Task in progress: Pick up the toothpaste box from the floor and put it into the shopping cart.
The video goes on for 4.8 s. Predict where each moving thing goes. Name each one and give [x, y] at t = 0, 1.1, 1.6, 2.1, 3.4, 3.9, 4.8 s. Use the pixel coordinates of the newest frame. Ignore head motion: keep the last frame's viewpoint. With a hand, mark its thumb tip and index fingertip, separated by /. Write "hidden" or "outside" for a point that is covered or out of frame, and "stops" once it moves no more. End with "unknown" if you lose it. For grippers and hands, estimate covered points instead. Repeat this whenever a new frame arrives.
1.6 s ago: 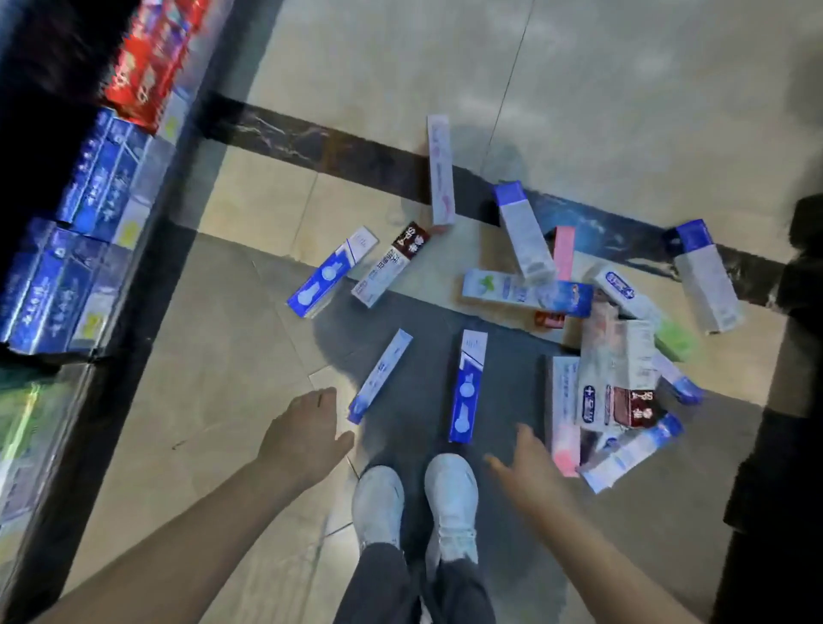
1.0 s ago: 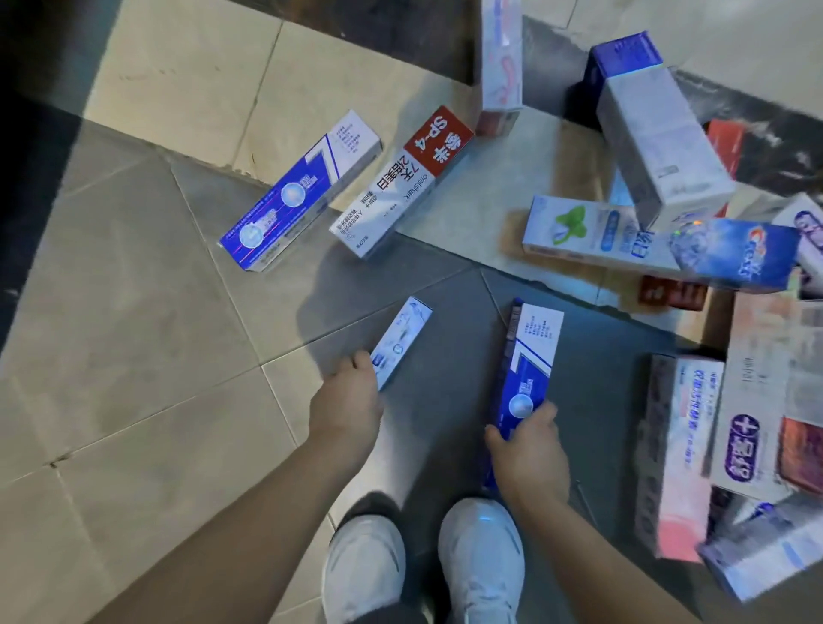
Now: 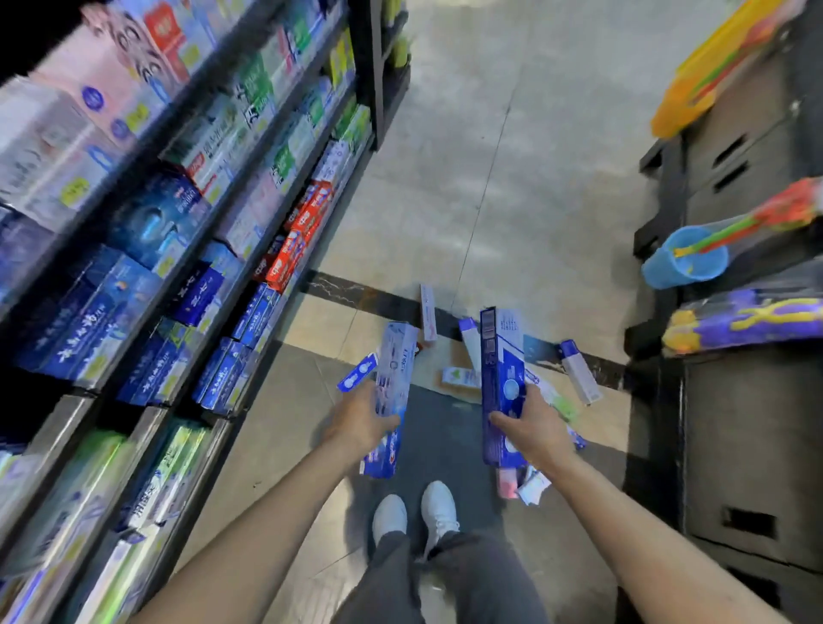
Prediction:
light blue Crest toothpaste box: [390, 396] outside hidden hidden hidden hidden hidden
dark blue and white toothpaste box: [503, 386] outside outside hidden hidden hidden hidden
left hand: [394, 419]/[384, 409] outside unknown
right hand: [490, 415]/[513, 401] outside outside unknown

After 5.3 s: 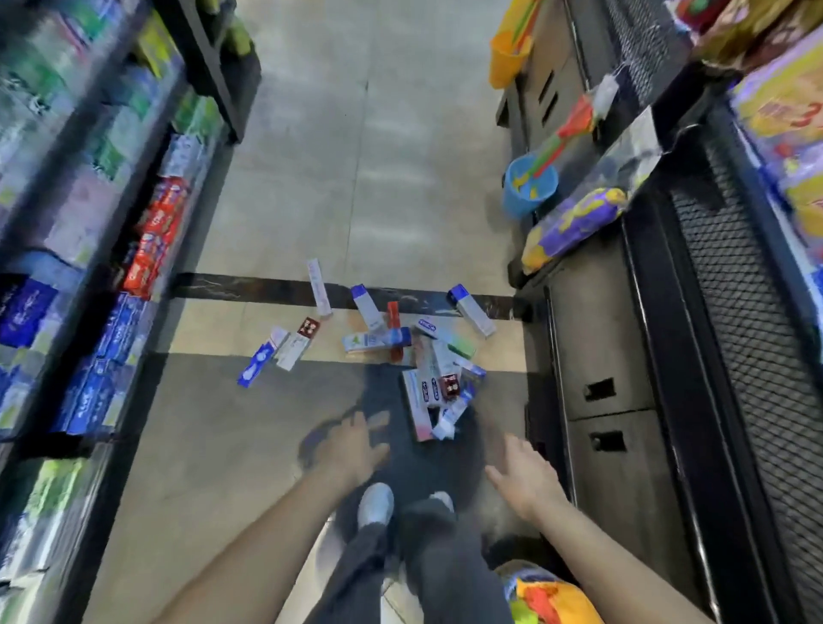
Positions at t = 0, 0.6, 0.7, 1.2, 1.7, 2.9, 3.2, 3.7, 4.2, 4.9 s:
white and peach tea toothpaste box: [427, 373] [427, 373] [427, 373] [427, 371] [425, 371] [386, 341] [317, 513] outside hidden outside
white and maroon SP-4 toothpaste box: [446, 369] [446, 369] [446, 369] [445, 367] [446, 367] [490, 340] [441, 449] outside outside outside
left hand: [387, 443]/[361, 419] [423, 390]/[408, 384] [425, 389]/[412, 384] [438, 391]/[420, 388] [434, 392]/[424, 390] [402, 425]/[371, 413] outside/[313, 614] outside unknown
right hand: [487, 463]/[502, 438] [458, 394]/[469, 386] [455, 390]/[464, 386] [445, 387]/[454, 374] [442, 387]/[454, 380] [481, 414]/[490, 383] [440, 559]/[453, 510] outside outside outside

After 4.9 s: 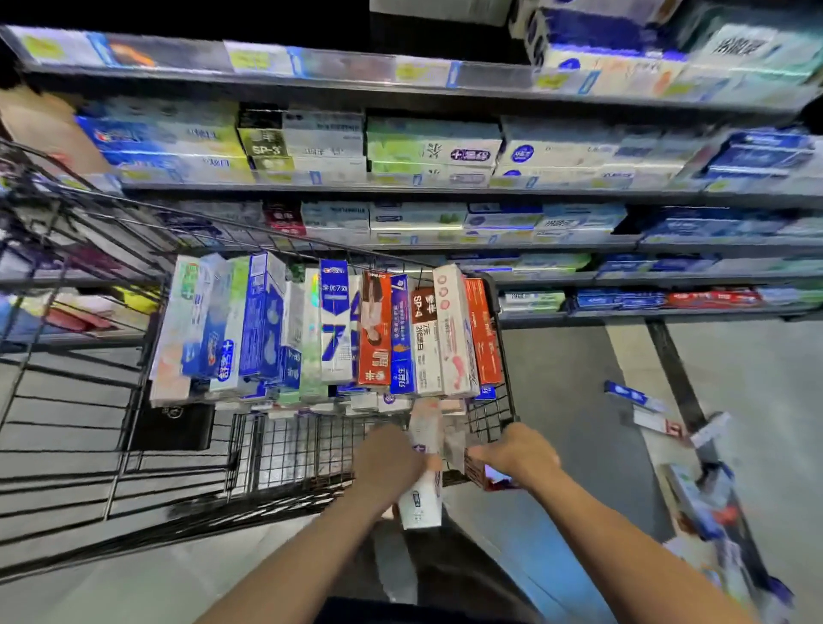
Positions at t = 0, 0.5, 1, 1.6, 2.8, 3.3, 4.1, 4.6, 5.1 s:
white and maroon SP-4 toothpaste box: [481, 463] [469, 441] [464, 429] [463, 440] hidden hidden hidden hidden hidden
white toothpaste box with pink end: [656, 559] [656, 559] [656, 559] [656, 559] [656, 559] [656, 559] [656, 559] [657, 555] [766, 560]
white and peach tea toothpaste box: [682, 599] [682, 599] [682, 599] [682, 599] [682, 599] [682, 599] [682, 599] [677, 599] [795, 610]
left hand: [430, 452]/[405, 460] [441, 441]/[418, 447] [460, 430]/[442, 443] [443, 438]/[438, 448] outside outside [683, 583]/[682, 565] [650, 572]/[654, 543] [762, 575]/[766, 555]
right hand: [468, 450]/[494, 459] [461, 441]/[488, 443] [452, 436]/[480, 439] [462, 441]/[480, 448] outside outside [685, 608]/[704, 623] [653, 589]/[668, 613] [762, 610]/[787, 623]

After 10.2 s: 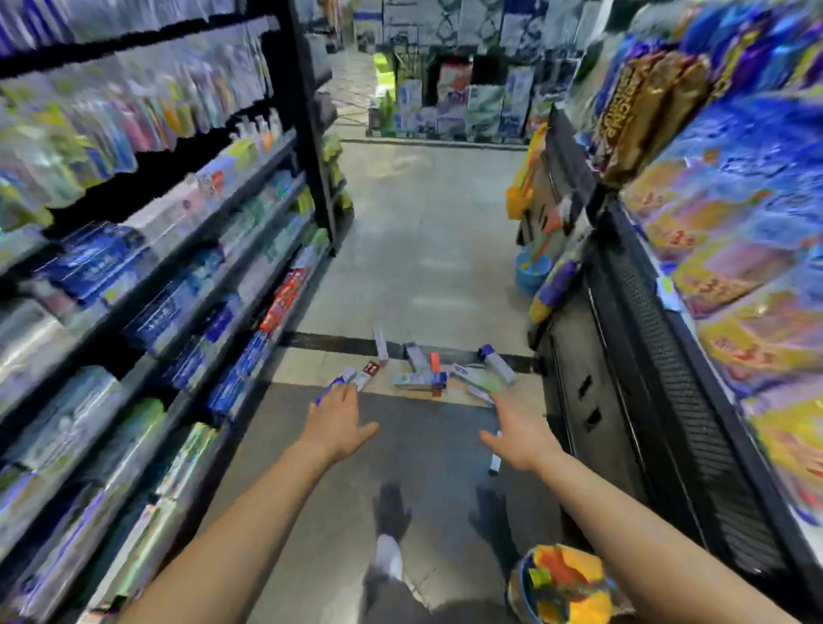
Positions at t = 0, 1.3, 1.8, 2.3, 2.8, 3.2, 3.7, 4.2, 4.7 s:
blue Crest toothpaste box with mint leaf: [419, 380] [419, 380] [423, 381] [411, 372] [376, 275] [367, 228] [355, 273] [76, 538] outside
white toothpaste box with blue end: [417, 358] [417, 358] [415, 354] [424, 345] [417, 275] [409, 238] [391, 271] [179, 463] outside
left hand: [377, 421]/[351, 385] [398, 351]/[392, 345] [401, 386]/[399, 371] [390, 379]/[387, 376] [376, 293]/[367, 294] [377, 249]/[364, 258] [381, 299]/[368, 308] [167, 547]/[144, 588] outside
right hand: [478, 435]/[487, 395] [432, 334]/[440, 333] [409, 362]/[421, 359] [425, 350]/[430, 345] [415, 281]/[424, 278] [409, 248]/[420, 243] [396, 286]/[410, 276] [213, 500]/[224, 463] outside

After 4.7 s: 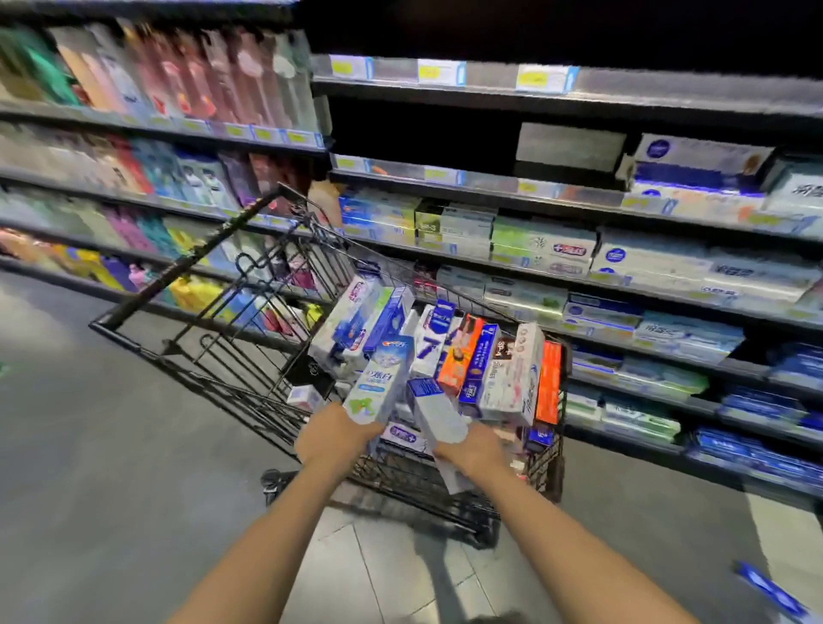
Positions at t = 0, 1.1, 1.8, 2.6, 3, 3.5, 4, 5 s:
blue Crest toothpaste box with mint leaf: [379, 381] [387, 431] [378, 429] hidden hidden hidden hidden hidden
white toothpaste box with blue end: [440, 422] [430, 427] [411, 416] hidden hidden hidden hidden hidden
left hand: [383, 419]/[348, 421] [367, 430]/[362, 414] [364, 401]/[376, 382] [773, 519]/[791, 466] outside outside outside outside
right hand: [430, 445]/[448, 437] [447, 444]/[451, 416] [425, 420]/[440, 398] outside outside outside outside outside

